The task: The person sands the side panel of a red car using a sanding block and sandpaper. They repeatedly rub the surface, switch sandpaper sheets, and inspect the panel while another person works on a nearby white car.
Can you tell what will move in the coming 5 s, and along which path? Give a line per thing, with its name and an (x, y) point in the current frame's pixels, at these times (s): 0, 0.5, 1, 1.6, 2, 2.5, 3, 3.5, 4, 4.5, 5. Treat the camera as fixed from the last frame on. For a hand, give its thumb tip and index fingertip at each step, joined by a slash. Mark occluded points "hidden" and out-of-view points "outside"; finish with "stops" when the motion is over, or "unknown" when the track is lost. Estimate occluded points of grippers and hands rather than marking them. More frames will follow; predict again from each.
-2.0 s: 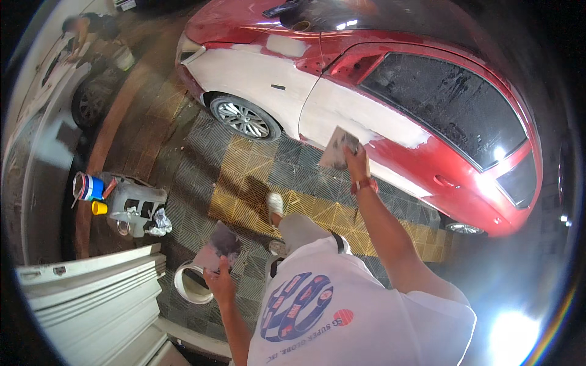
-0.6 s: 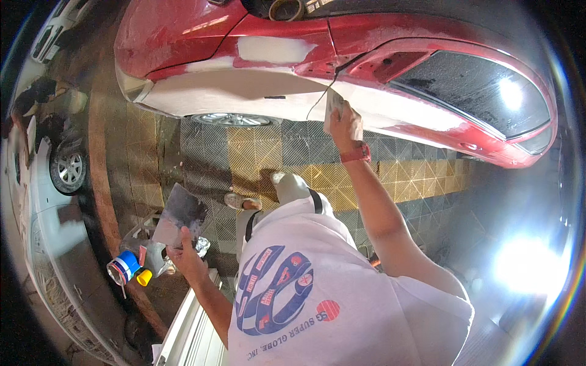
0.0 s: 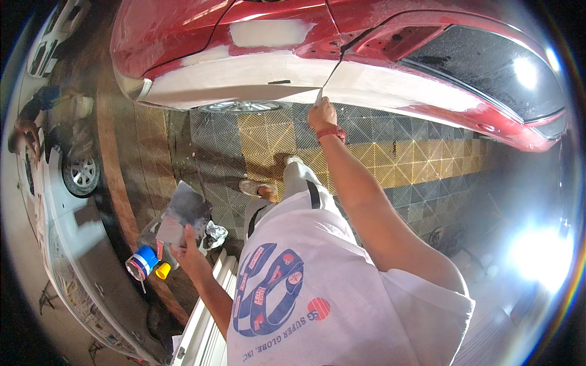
metal putty spreader mottled with filler: (320, 97) (318, 100) (326, 91) (322, 103) (319, 112) (325, 97) (339, 90) (325, 110) (226, 181) (177, 271) (161, 275)
dark metal putty spreader with pink filler end: (183, 214) (182, 216) (183, 213) (195, 225) (205, 234) (203, 224) (207, 220) (208, 216) (218, 238) (176, 245) (182, 282)
left hand: (186, 227)/(179, 226) (186, 229)/(175, 224) (184, 225)/(179, 222) (198, 235)/(189, 233) (208, 244)/(200, 244) (207, 234)/(197, 233) (210, 230)/(199, 228) (216, 228)/(209, 222) (207, 246)/(204, 235) (193, 255)/(191, 253) (171, 286)/(168, 279)
right hand: (317, 105)/(322, 101) (322, 93)/(325, 93) (332, 84)/(338, 82) (322, 99)/(328, 98) (317, 107)/(322, 105) (328, 88)/(333, 88) (341, 79)/(341, 78) (321, 112)/(326, 108) (227, 179)/(221, 160) (195, 265)/(175, 268) (166, 278)/(172, 270)

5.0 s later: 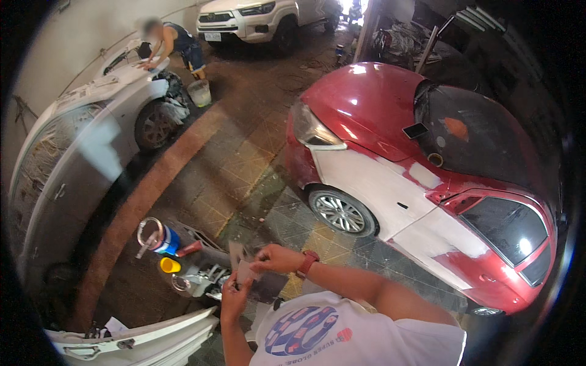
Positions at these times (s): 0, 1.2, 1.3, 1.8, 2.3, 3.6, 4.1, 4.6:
metal putty spreader mottled with filler: (241, 260) (200, 255) (199, 258) (224, 235) (229, 251) (225, 262) (200, 254) (242, 208)
dark metal putty spreader with pink filler end: (261, 282) (216, 281) (215, 284) (206, 254) (198, 255) (224, 274) (199, 249) (255, 237)
left hand: (246, 277)/(240, 270) (205, 262)/(205, 247) (201, 263)/(192, 246) (208, 262)/(214, 259) (203, 265)/(195, 249) (231, 284)/(233, 280) (214, 262)/(210, 258) (241, 236)/(237, 233)
right hand: (252, 265)/(255, 266) (212, 274)/(211, 255) (214, 271)/(211, 251) (222, 234)/(230, 220) (230, 245)/(224, 239) (223, 255)/(221, 238) (228, 262)/(210, 252) (250, 215)/(252, 215)

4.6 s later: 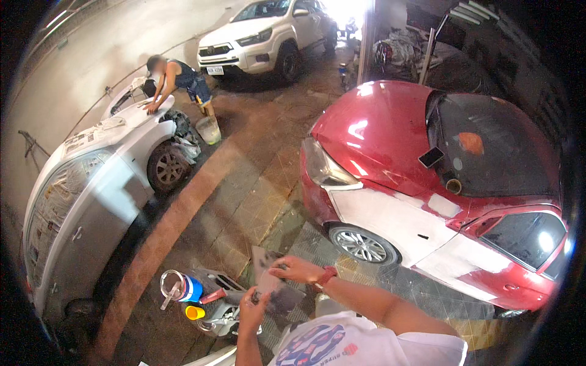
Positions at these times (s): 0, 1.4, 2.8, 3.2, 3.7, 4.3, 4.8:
metal putty spreader mottled with filler: (266, 267) (285, 241) (263, 270) (297, 254) (271, 256) (292, 274) (267, 249)
dark metal putty spreader with pink filler end: (279, 295) (278, 271) (244, 280) (273, 281) (282, 284) (266, 247) (253, 237)
left hand: (266, 295)/(262, 291) (279, 277)/(278, 274) (253, 287)/(244, 284) (273, 286)/(258, 279) (270, 288)/(256, 279) (271, 263)/(274, 264) (260, 258)/(262, 251)
right hand: (274, 274)/(275, 271) (284, 235)/(284, 230) (287, 280)/(271, 272) (299, 260)/(294, 257) (284, 269)/(290, 272) (296, 257)/(291, 257) (292, 244)/(287, 242)

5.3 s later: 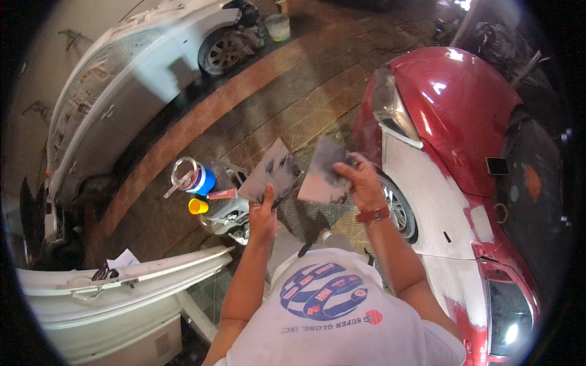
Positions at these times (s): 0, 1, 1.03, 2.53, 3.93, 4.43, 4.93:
metal putty spreader mottled with filler: (272, 174) (281, 184) (282, 185) (291, 191) (271, 199) (281, 207) (260, 196)
dark metal putty spreader with pink filler end: (326, 172) (329, 189) (331, 176) (308, 228) (321, 209) (328, 198) (312, 195)
left hand: (271, 187)/(268, 176) (285, 196)/(281, 179) (286, 199)/(280, 182) (291, 202)/(284, 181) (268, 202)/(262, 192) (282, 215)/(269, 197) (249, 196)/(244, 185)
right hand: (339, 163)/(340, 154) (333, 182)/(325, 175) (345, 171)/(335, 169) (312, 204)/(303, 196) (320, 197)/(312, 184) (333, 192)/(327, 184) (309, 195)/(313, 199)

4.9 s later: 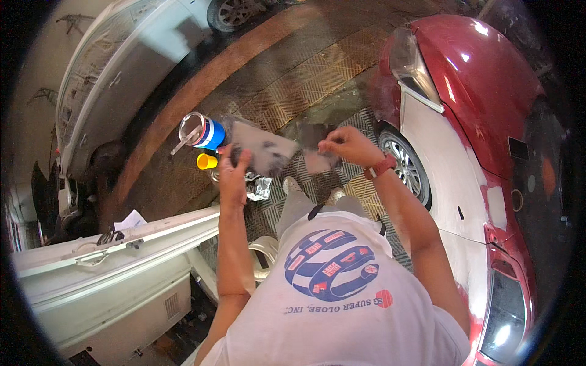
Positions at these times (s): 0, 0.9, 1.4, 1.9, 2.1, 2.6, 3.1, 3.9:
metal putty spreader mottled with filler: (262, 149) (299, 145) (300, 151) (269, 132) (279, 147) (257, 134) (275, 131) (306, 83)
dark metal putty spreader with pink filler end: (319, 148) (334, 125) (316, 124) (269, 155) (324, 143) (324, 145) (319, 165) (296, 106)
left hand: (250, 148)/(245, 138) (289, 152)/(298, 147) (290, 156)/(292, 147) (267, 152)/(258, 142) (283, 163)/(270, 144) (251, 144)/(240, 131) (266, 138)/(264, 129) (286, 120)/(288, 110)
right hand: (315, 148)/(320, 153) (330, 124)/(336, 112) (320, 120)/(327, 106) (297, 169)/(278, 149) (327, 144)/(321, 129) (326, 145)/(326, 150) (324, 144)/(320, 133) (351, 108)/(335, 104)

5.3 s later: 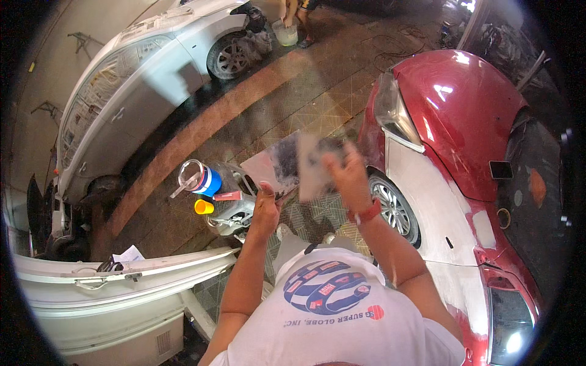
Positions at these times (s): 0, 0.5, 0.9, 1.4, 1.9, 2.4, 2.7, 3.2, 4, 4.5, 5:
metal putty spreader mottled with filler: (322, 165) (321, 159) (294, 176) (304, 177) (316, 158) (292, 153) (323, 157) (293, 168) (300, 180) (278, 173) (223, 197)
dark metal putty spreader with pink filler end: (273, 166) (289, 178) (298, 200) (256, 181) (287, 193) (270, 179) (300, 170) (312, 178) (297, 207) (243, 198) (203, 195)
left hand: (263, 182)/(281, 173) (303, 195)/(300, 188) (307, 201)/(305, 189) (264, 189)/(253, 182) (281, 202)/(275, 187) (265, 186)/(256, 175) (275, 200)/(263, 180) (292, 186)/(279, 174) (289, 201)/(280, 185) (230, 201)/(230, 193) (190, 197)/(188, 197)
right hand: (319, 164)/(327, 149) (326, 151)/(329, 143) (310, 166)/(315, 149) (319, 195)/(305, 178) (319, 167)/(316, 161) (293, 179)/(295, 183) (316, 171)/(326, 181) (321, 183)/(326, 189) (311, 189)/(314, 194) (283, 180)/(284, 166) (228, 194)/(223, 174)

